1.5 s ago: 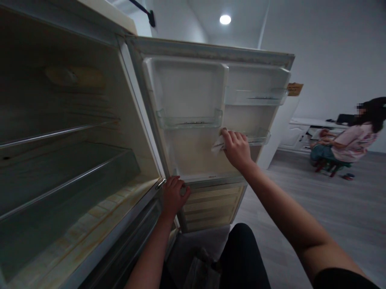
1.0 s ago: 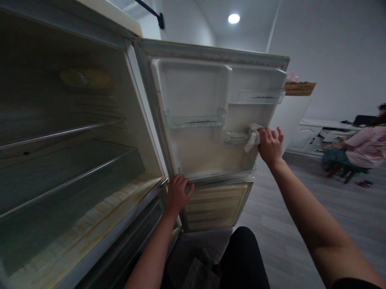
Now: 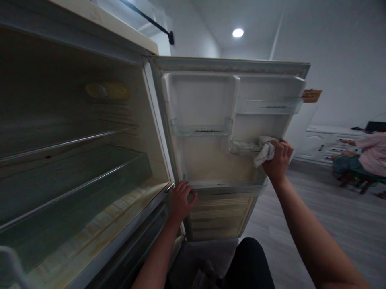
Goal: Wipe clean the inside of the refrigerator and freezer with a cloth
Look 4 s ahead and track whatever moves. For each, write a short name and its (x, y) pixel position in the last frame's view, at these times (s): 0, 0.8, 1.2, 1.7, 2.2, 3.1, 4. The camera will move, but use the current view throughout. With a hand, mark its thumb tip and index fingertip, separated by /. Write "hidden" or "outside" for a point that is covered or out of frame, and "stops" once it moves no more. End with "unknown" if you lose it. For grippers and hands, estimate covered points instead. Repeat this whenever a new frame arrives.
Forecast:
white cleaning cloth: (264, 152) (265, 147) (261, 149) (233, 146) (272, 145) (199, 157) (247, 173)
right hand: (263, 151)/(268, 143) (260, 148)/(265, 141) (260, 150)/(265, 140) (238, 147)/(238, 141) (257, 150)/(267, 132) (201, 161)/(200, 144) (255, 175)/(247, 163)

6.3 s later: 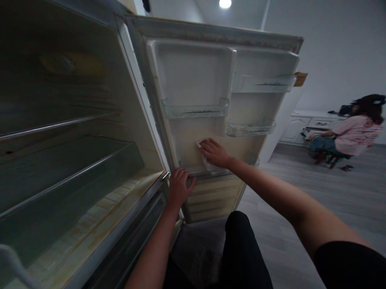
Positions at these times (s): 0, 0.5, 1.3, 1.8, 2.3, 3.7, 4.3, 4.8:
white cleaning cloth: (206, 157) (199, 165) (207, 168) (201, 173) (239, 172) hidden (206, 176) (262, 161)
left hand: (194, 177)/(191, 178) (192, 179)/(189, 181) (194, 178)/(191, 179) (190, 181)/(187, 181) (189, 181)/(186, 182) (178, 184)/(175, 175) (204, 178)/(197, 173) (209, 177)/(200, 175)
right hand: (207, 157)/(198, 149) (201, 162)/(192, 162) (211, 171)/(206, 167) (200, 176)/(200, 179) (238, 172)/(241, 176) (178, 182)/(180, 173) (209, 179)/(207, 172) (258, 168)/(262, 159)

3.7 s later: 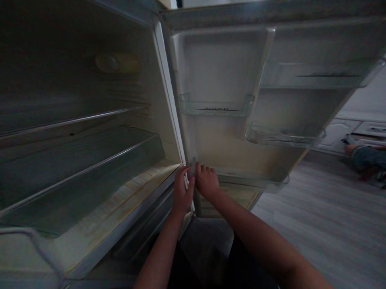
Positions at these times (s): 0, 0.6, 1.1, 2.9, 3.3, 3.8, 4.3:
white cleaning cloth: hidden (220, 174) (287, 167) (217, 213) (198, 233) (201, 217) (207, 228)
left hand: (193, 178)/(191, 169) (218, 176)/(212, 169) (224, 176)/(214, 172) (207, 213)/(205, 208) (185, 217)/(186, 216) (181, 216)/(185, 217) (200, 223)/(204, 218)
right hand: (193, 176)/(196, 167) (224, 177)/(222, 170) (281, 174)/(286, 165) unknown

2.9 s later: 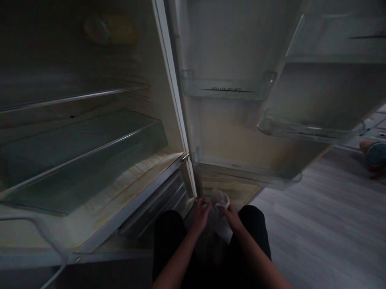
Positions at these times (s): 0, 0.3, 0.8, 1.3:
white cleaning cloth: (218, 204) (198, 222) (202, 208) (207, 219)
left hand: (208, 203)/(207, 198) (187, 205)/(188, 205) (182, 206)/(186, 207) (201, 213)/(205, 208)

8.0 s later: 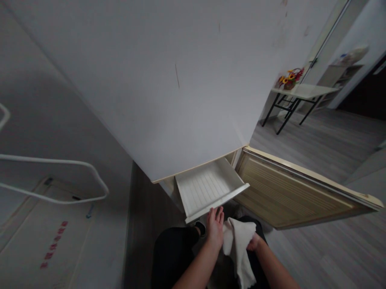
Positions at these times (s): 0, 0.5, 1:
white cleaning cloth: (240, 242) (212, 220) (194, 205)
left hand: (214, 212)/(214, 211) (200, 201)/(193, 194) (199, 207)/(190, 194)

